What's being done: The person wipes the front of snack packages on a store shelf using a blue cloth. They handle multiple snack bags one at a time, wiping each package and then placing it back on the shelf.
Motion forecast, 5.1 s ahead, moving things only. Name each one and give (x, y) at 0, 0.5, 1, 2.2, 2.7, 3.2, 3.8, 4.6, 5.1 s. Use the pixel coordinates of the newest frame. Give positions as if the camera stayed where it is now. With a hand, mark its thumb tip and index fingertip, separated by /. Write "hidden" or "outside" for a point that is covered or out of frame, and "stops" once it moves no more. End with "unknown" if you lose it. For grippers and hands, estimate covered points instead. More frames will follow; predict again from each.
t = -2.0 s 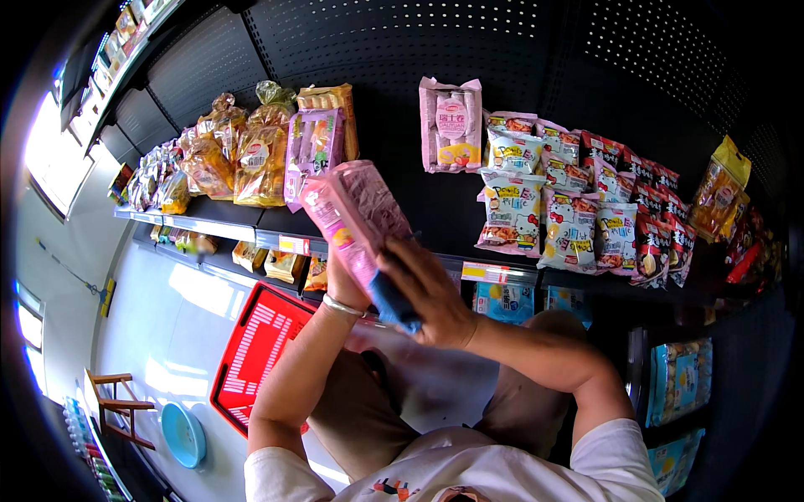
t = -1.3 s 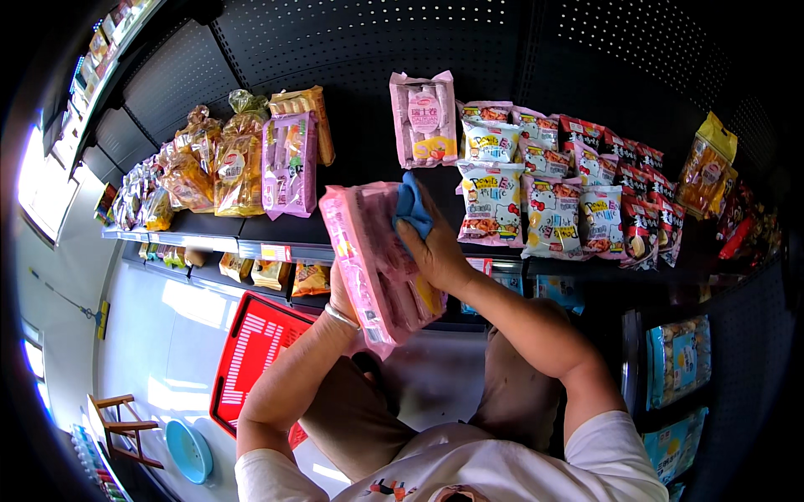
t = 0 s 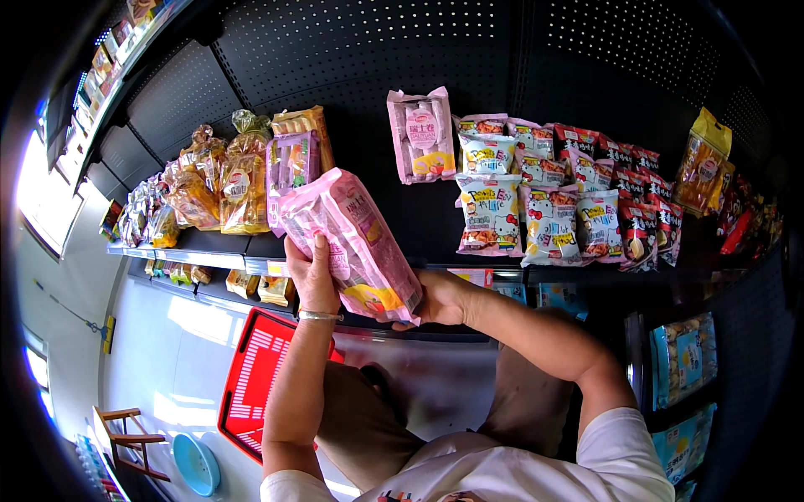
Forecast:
pink Swiss roll package: (352, 248) (369, 203) (428, 181) (424, 198) (424, 177) (421, 177) (423, 184) stops
purple Swiss roll package: (293, 173) (293, 173) (293, 173) (293, 173) (293, 173) (293, 173) (294, 180) (384, 258) (379, 276)
blue cloth: hidden (397, 358) (395, 352) (386, 337) (384, 341) (385, 340) (397, 343) (426, 255) (431, 224)
left hand: (315, 233)/(309, 223) (339, 185)/(326, 185) (411, 161)/(386, 166) (409, 209)/(400, 200) (407, 198)/(394, 182) (394, 194)/(379, 181) (314, 193)/(264, 182) (389, 291)/(338, 246) (356, 272)/(366, 263)
right hand: (396, 270)/(376, 286) (390, 339)/(384, 359) (384, 338)/(382, 360) (374, 334)/(373, 346) (372, 340)/(370, 349) (376, 339)/(373, 349) (387, 338)/(386, 352) (387, 264)/(388, 242) (402, 242)/(400, 231)

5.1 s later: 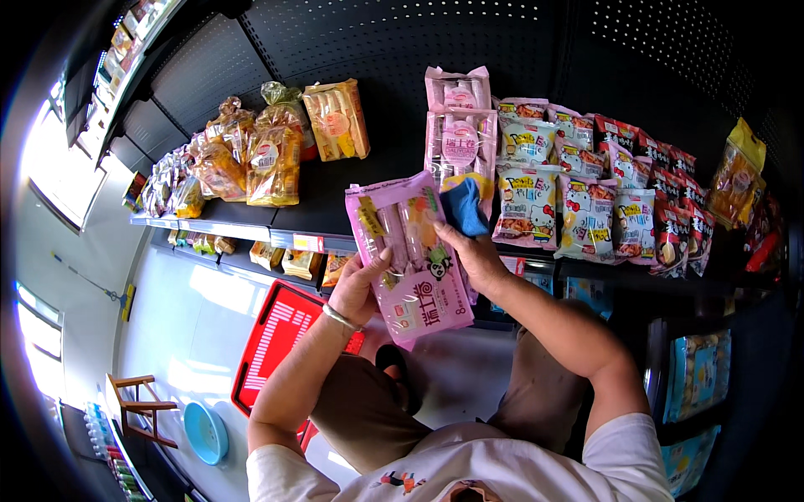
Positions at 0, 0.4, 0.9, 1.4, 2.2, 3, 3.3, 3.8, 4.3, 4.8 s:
purple Swiss roll package: (408, 259) (375, 242) (375, 247) (407, 259) (418, 269) (367, 241) (378, 239) (393, 245) (421, 248) (406, 249)
blue cloth: (465, 207) (440, 248) (440, 245) (465, 190) (426, 216) (431, 239) (449, 244) (451, 236) (480, 209) (441, 236)
left hand: (384, 252)/(394, 243) (351, 233)/(370, 224) (312, 227)/(364, 206) (355, 227)/(406, 217) (371, 228)/(417, 218) (304, 226)/(353, 198) (311, 222)/(356, 204) (359, 231)/(380, 224) (397, 237)/(386, 218) (376, 240)/(393, 208)
right hand: (434, 224)/(433, 212) (418, 269)/(424, 237) (421, 265)/(423, 234) (462, 204)/(456, 182) (414, 243)/(422, 192) (412, 262)/(416, 223) (419, 258)/(424, 250) (424, 246)/(429, 212) (445, 217)/(453, 198) (413, 261)/(426, 202)

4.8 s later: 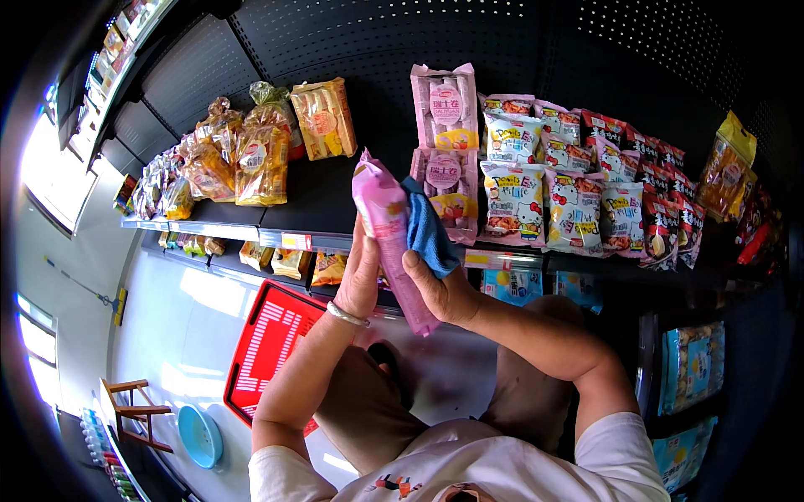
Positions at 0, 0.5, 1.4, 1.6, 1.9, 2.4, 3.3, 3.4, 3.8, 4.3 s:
pink Swiss roll package: (446, 196) (446, 196) (446, 196) (446, 196) (446, 196) (446, 196) (444, 191) (444, 180) (454, 158) (447, 167)
purple Swiss roll package: (393, 241) (369, 248) (306, 188) (320, 137) (354, 114) (382, 112) stops
blue cloth: (428, 228) (418, 219) (403, 319) (413, 331) (414, 341) (414, 333) (410, 331) (409, 336) (403, 340) (404, 331)
left hand: (364, 234)/(381, 202) (311, 225)/(365, 200) (266, 177)/(288, 167) (292, 124)/(291, 127) (351, 95)/(328, 99) (378, 104)/(346, 103) (416, 178)/(412, 171) (415, 168)/(410, 159) (427, 151)/(425, 143) (350, 212)/(342, 196)
right hand: (401, 254)/(413, 195) (396, 239)/(405, 198) (388, 306)/(385, 326) (395, 322)/(395, 337) (401, 332)/(405, 346) (401, 325)/(400, 334) (394, 339)/(393, 338) (394, 340)/(392, 341) (391, 347)/(388, 347) (395, 345)/(394, 339)

